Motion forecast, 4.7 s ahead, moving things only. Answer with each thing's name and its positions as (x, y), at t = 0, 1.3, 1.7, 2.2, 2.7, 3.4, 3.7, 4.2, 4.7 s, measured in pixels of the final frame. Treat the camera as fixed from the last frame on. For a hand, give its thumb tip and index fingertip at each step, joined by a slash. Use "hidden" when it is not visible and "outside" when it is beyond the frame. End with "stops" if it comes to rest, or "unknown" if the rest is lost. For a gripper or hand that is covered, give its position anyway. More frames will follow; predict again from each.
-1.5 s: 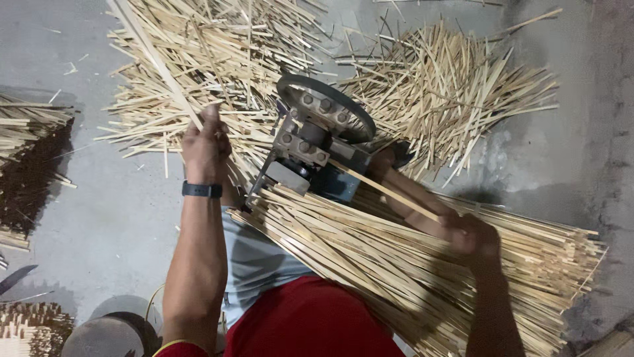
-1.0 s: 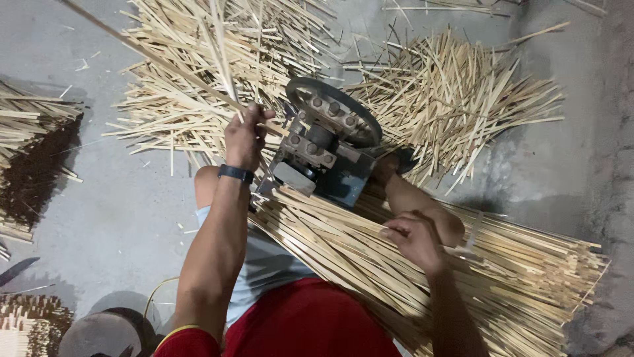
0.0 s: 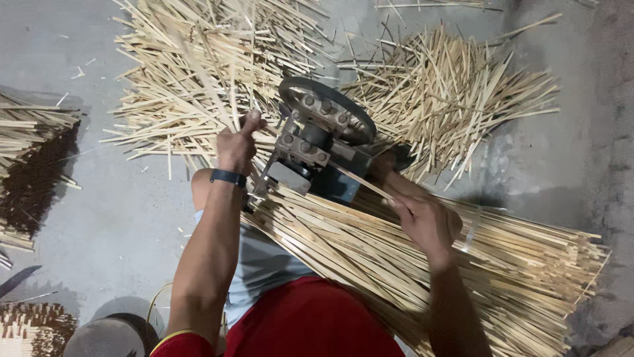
bunch of thin split bamboo strips: (216, 94) (202, 92) (157, 94) (191, 94) (234, 88) (205, 87) (219, 86) (151, 72) (383, 129)
single bamboo strip: hidden hidden (370, 216) (376, 188) hidden hidden hidden hidden hidden
single bamboo strip: hidden hidden hidden hidden hidden (381, 189) (357, 177) (210, 128) (323, 198)
left hand: (256, 112)/(257, 119) (248, 106)/(256, 117) (191, 89)/(205, 97) (233, 106)/(232, 123) (261, 110)/(264, 115) (244, 115)/(245, 118) (257, 116)/(260, 122) (187, 77)/(205, 79) (326, 186)/(326, 184)
right hand: (395, 204)/(393, 195) (370, 226)/(369, 219) (393, 230)/(396, 222) (402, 201)/(403, 200) (377, 229)/(380, 221) (374, 194)/(375, 184) (379, 199)/(385, 190) (376, 221)/(375, 211) (358, 196)/(358, 181)

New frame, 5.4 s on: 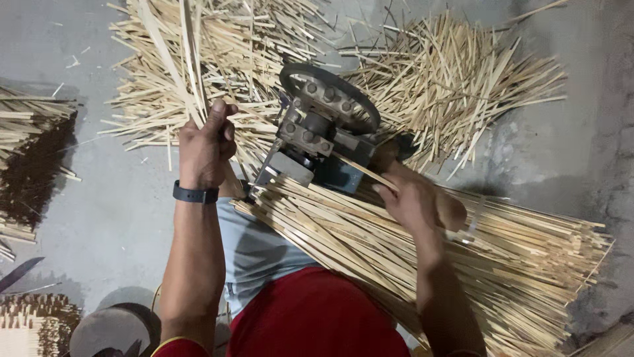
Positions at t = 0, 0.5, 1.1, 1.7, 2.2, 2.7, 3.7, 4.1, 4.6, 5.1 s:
bunch of thin split bamboo strips: (192, 84) (190, 89) (212, 76) (184, 68) (101, 16) (216, 74) (109, 135) (141, 113) (210, 80) (206, 67)
single bamboo strip: hidden hidden hidden hidden hidden hidden hidden (382, 198) (374, 176) hidden
left hand: (217, 103)/(233, 114) (216, 103)/(228, 113) (255, 99)/(256, 110) (231, 75)/(236, 78) outside/(146, 0) (245, 105)/(260, 114) (153, 144)/(171, 152) (181, 133)/(201, 134) (252, 106)/(247, 112) (241, 91)/(247, 96)
right hand: (384, 196)/(391, 187) (409, 217)/(408, 214) (388, 187)/(389, 177) (411, 219)/(417, 218) (401, 199)/(400, 190) (382, 170)/(388, 153) (376, 218)/(376, 211) (411, 218)/(414, 213) (385, 186)/(388, 179) (398, 210)/(397, 207)

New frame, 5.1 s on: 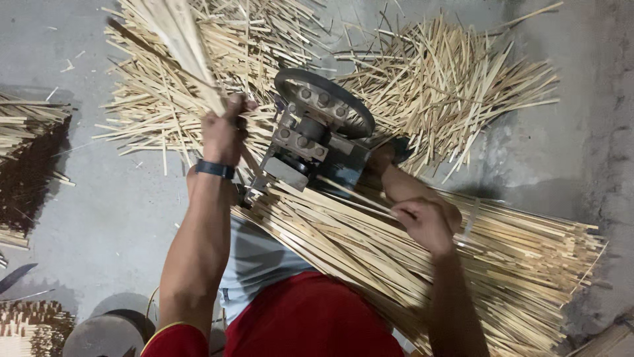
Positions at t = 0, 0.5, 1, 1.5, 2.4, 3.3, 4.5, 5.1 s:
bunch of thin split bamboo strips: (201, 71) (184, 81) (205, 75) (171, 75) (89, 59) (183, 76) (195, 83) (159, 70)
single bamboo strip: (369, 201) (378, 184) hidden hidden hidden hidden hidden hidden
left hand: (237, 96)/(243, 101) (227, 97)/(229, 108) (242, 97)/(253, 108) (216, 95)/(225, 112) (141, 56)/(157, 52) (234, 99)/(234, 113) (241, 103)/(240, 115) (204, 75)/(214, 83)
right hand: (394, 213)/(393, 210) (379, 188)/(377, 180) (380, 219)/(378, 214) (404, 200)/(405, 195) (366, 220)/(367, 215) (393, 192)/(394, 186) (400, 193)/(397, 189) (390, 222)/(389, 220)

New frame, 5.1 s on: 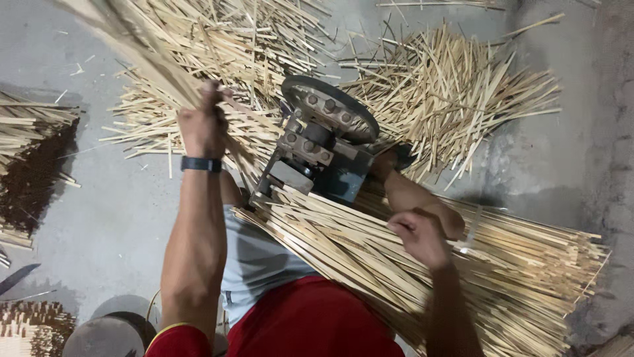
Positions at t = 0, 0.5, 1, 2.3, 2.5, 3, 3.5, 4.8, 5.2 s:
bunch of thin split bamboo strips: (168, 74) (182, 84) (216, 84) (227, 82) (218, 79) (170, 80) (218, 85) stops
single bamboo strip: hidden (387, 191) (355, 174) hidden hidden hidden hidden hidden hidden
single bamboo strip: hidden hidden hidden (362, 180) (185, 64) hidden hidden hidden hidden
single bamboo strip: hidden hidden hidden hidden hidden (371, 210) (377, 188) hidden hidden
left hand: (212, 81)/(222, 88) (214, 97)/(231, 110) (251, 105)/(257, 117) (261, 106)/(267, 120) (245, 98)/(257, 110) (198, 84)/(214, 96) (258, 112)/(256, 120) (262, 110)/(258, 114) (255, 104)/(258, 117)
right hand: (392, 227)/(392, 226) (418, 209)/(418, 210) (382, 209)/(386, 207) (388, 211)/(390, 203) (380, 230)/(380, 225) (395, 226)/(395, 223) (374, 197)/(379, 183) (368, 195)/(375, 180) (374, 230)/(375, 223)

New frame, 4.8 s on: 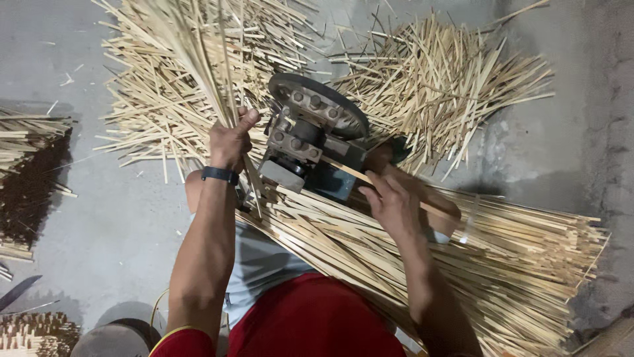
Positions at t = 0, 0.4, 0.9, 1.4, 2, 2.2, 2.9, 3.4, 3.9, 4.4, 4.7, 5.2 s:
bunch of thin split bamboo strips: (210, 84) (211, 86) (198, 89) (209, 88) (190, 85) (165, 86) (212, 89) (203, 91) (207, 92) (204, 98) (205, 98) (213, 97)
single bamboo strip: hidden hidden (371, 206) (372, 180) hidden hidden hidden hidden hidden hidden hidden hidden
single bamboo strip: hidden hidden hidden hidden (365, 209) (377, 190) (360, 175) hidden hidden hidden hidden hidden
single bamboo strip: hidden hidden hidden hidden hidden (363, 192) (358, 197) (381, 185) (352, 172) hidden hidden hidden
single bamboo strip: hidden hidden hidden hidden hidden hidden hidden hidden hidden hidden (367, 206) (365, 178)
left hand: (253, 111)/(249, 115) (245, 105)/(249, 118) (231, 106)/(232, 114) (254, 115)/(254, 121) (214, 92)/(227, 103) (193, 91)/(211, 102) (254, 113)/(250, 117) (236, 109)/(239, 120) (240, 110)/(241, 121) (235, 111)/(235, 120) (236, 110)/(236, 115) (250, 114)/(252, 121)
right hand: (363, 190)/(370, 175) (372, 225)/(373, 217) (401, 213)/(400, 211) (381, 185)/(380, 177) (393, 219)/(392, 214) (416, 211)/(417, 207) (386, 194)/(383, 179) (418, 200)/(418, 202) (380, 186)/(378, 184) (383, 227)/(382, 225) (404, 217)/(404, 215) (381, 196)/(388, 183)

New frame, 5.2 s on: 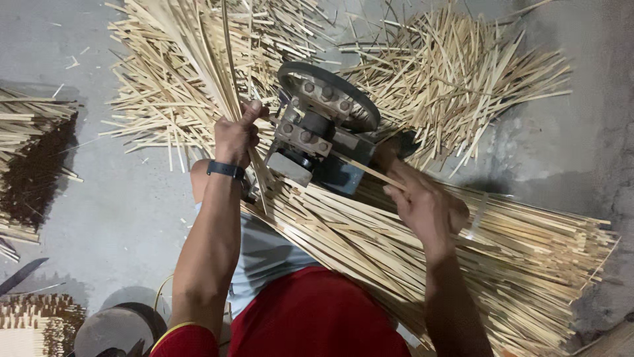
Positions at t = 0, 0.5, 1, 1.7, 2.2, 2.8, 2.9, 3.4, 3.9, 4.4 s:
bunch of thin split bamboo strips: (220, 84) (178, 70) (216, 79) (187, 74) (205, 77) (211, 73) (217, 75) (204, 75) (192, 75) (192, 78)
single bamboo strip: (371, 173) (120, 41) hidden hidden hidden hidden hidden hidden hidden hidden
single bamboo strip: hidden (387, 192) (374, 173) (150, 55) hidden hidden hidden hidden hidden hidden
single bamboo strip: hidden hidden hidden hidden hidden hidden hidden (366, 204) (390, 177) (349, 161)
left hand: (257, 103)/(258, 110) (210, 81)/(220, 88) (254, 98)/(254, 108) (217, 81)/(226, 90) (238, 95)/(238, 108) (254, 102)/(246, 106) (257, 102)/(250, 106) (231, 84)/(239, 97) (220, 87)/(219, 113) (224, 90)/(225, 113)
right hand: (387, 191)/(395, 178) (427, 211)/(430, 211) (395, 193)/(396, 184) (393, 217)/(395, 214) (404, 199)/(404, 195) (408, 196)/(408, 188) (391, 191)/(396, 177) (397, 216)/(399, 213) (428, 194)/(435, 195) (370, 224)/(373, 214)

